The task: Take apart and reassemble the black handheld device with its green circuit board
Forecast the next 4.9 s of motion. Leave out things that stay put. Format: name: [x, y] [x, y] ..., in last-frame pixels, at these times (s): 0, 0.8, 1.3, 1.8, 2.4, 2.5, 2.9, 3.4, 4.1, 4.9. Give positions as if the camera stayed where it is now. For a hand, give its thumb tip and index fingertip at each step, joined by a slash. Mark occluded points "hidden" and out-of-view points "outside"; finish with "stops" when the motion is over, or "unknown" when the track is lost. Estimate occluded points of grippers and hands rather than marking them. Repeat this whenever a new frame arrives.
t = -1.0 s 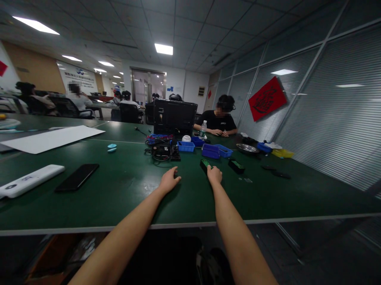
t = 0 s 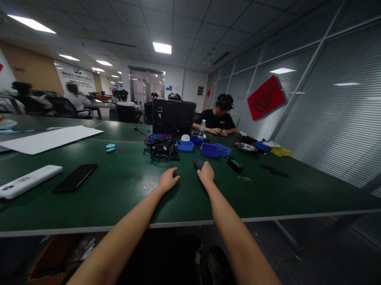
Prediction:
black device casing: [199, 165] [194, 168] [184, 167] [175, 168] [152, 164] [146, 165] [116, 163] [114, 162] [115, 162] [156, 167]
green circuit board with display: hidden hidden [184, 167] [175, 168] [152, 164] [146, 164] [116, 162] [114, 162] [115, 161] [156, 166]
left hand: [179, 177]/[178, 169] [179, 177]/[178, 169] [179, 174]/[174, 165] [173, 174]/[170, 166] [151, 170]/[145, 164] [146, 169]/[139, 164] [119, 166]/[108, 164] [118, 165]/[103, 163] [119, 165]/[108, 164] [158, 172]/[151, 169]
right hand: [199, 170]/[203, 165] [194, 167]/[197, 166] [193, 165]/[195, 159] [188, 169]/[188, 163] [192, 169]/[191, 164] [192, 169]/[191, 164] [192, 169]/[190, 165] stops

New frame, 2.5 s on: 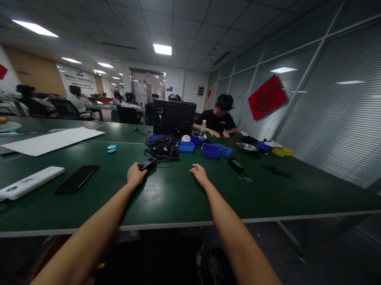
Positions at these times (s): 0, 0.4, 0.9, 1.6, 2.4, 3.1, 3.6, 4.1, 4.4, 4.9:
black device casing: [147, 165] [117, 164] [115, 163] [116, 163] [157, 168] [185, 172] [200, 167] [204, 164] [199, 158] [189, 169]
green circuit board with display: [147, 165] [117, 163] [115, 162] [116, 162] [157, 167] [185, 170] [200, 166] [201, 166] stops
left hand: [146, 170]/[140, 165] [120, 167]/[109, 165] [119, 165]/[104, 164] [120, 166]/[109, 165] [159, 172]/[152, 170] [186, 181]/[183, 173] [179, 178]/[181, 169] stops
right hand: [193, 170]/[191, 165] [193, 170]/[191, 165] [193, 170]/[191, 166] [193, 170]/[190, 167] [192, 170]/[189, 167] [186, 167]/[190, 163] [198, 169]/[203, 163] [203, 166]/[209, 163] [200, 162]/[204, 158] [188, 169]/[192, 165]

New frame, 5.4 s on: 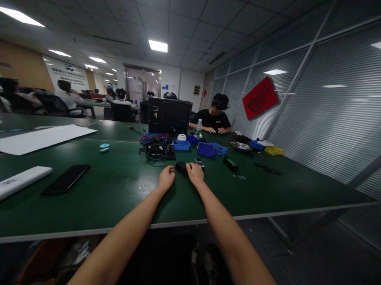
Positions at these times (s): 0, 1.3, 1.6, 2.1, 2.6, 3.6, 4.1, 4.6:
green circuit board with display: [199, 164] [198, 164] [194, 165] [195, 165] [194, 165] [186, 160] [184, 166] [184, 167]
left hand: [172, 174]/[174, 168] [181, 177]/[182, 169] unknown
right hand: [187, 165]/[188, 165] [198, 167]/[203, 168] [194, 168]/[200, 165] [197, 170]/[200, 164] [195, 168]/[200, 164] [192, 164]/[192, 159] [190, 169]/[188, 162] [188, 171]/[188, 164]

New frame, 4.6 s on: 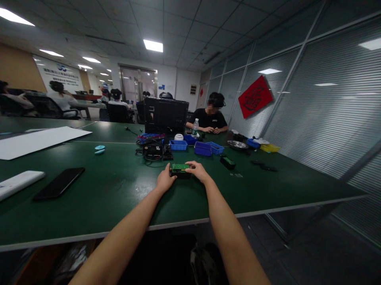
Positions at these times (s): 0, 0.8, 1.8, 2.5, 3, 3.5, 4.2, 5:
black device casing: [181, 173] [193, 167] [196, 166] [195, 165] [199, 165] [207, 165] [189, 166] [166, 167]
green circuit board with display: [181, 167] [193, 164] [193, 167] hidden hidden hidden hidden [166, 167]
left hand: [175, 177]/[169, 163] [173, 175]/[169, 163] [174, 175]/[171, 165] [173, 175]/[171, 166] [174, 175]/[172, 166] [173, 175]/[172, 167] [174, 174]/[173, 167] [166, 173]/[163, 165]
right hand: [186, 170]/[185, 164] [193, 169]/[198, 164] [196, 168]/[201, 165] [190, 168]/[197, 162] [197, 167]/[204, 166] [204, 166]/[211, 166] [185, 170]/[193, 167] [187, 171]/[184, 168]

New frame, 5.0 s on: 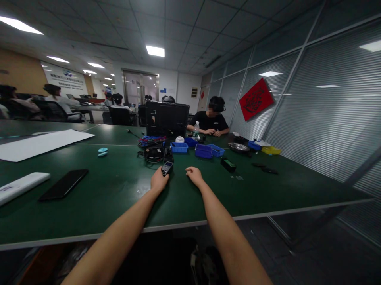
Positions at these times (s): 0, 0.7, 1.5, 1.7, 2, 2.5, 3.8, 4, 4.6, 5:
black device casing: [167, 169] [106, 167] [129, 169] [149, 171] [170, 171] [181, 171] stops
green circuit board with display: [167, 169] [106, 166] [129, 169] [149, 169] [170, 170] hidden [203, 165] [203, 165] [202, 164] [198, 166]
left hand: [167, 175]/[164, 168] [111, 171]/[101, 168] [131, 173]/[125, 170] [150, 176]/[145, 171] [173, 178]/[167, 169] [175, 180]/[172, 166] [171, 176]/[171, 167] stops
right hand: [188, 173]/[184, 170] [190, 171]/[186, 170] [190, 171]/[186, 170] [190, 172]/[186, 170] [189, 171]/[186, 170] [176, 175]/[182, 165] [188, 167]/[188, 171] [183, 174]/[185, 166] [202, 162]/[202, 165] [198, 167]/[204, 167]

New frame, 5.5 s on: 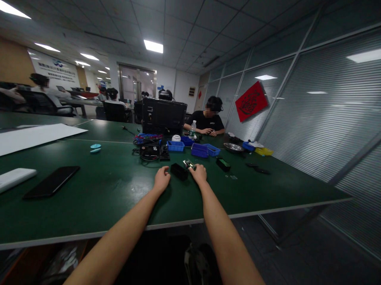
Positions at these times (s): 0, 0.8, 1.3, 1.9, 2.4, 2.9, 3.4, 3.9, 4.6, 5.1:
black device casing: [179, 172] [176, 173] [179, 175] [179, 174] [179, 174] [180, 173] [180, 174] [194, 168] stops
green circuit board with display: [189, 165] [182, 167] [187, 159] [179, 167] [179, 170] [180, 170] [180, 171] [195, 165] [189, 168] hidden
left hand: [167, 175]/[169, 168] [173, 175]/[168, 163] [176, 179]/[172, 167] [174, 178]/[168, 164] stops
right hand: [190, 168]/[194, 167] [187, 172]/[186, 166] [190, 164]/[191, 158] [185, 171]/[184, 164] [184, 173]/[183, 165] [184, 174]/[182, 166] [185, 174]/[184, 166] [194, 169]/[198, 166] [190, 170]/[196, 164] [194, 171]/[196, 164]

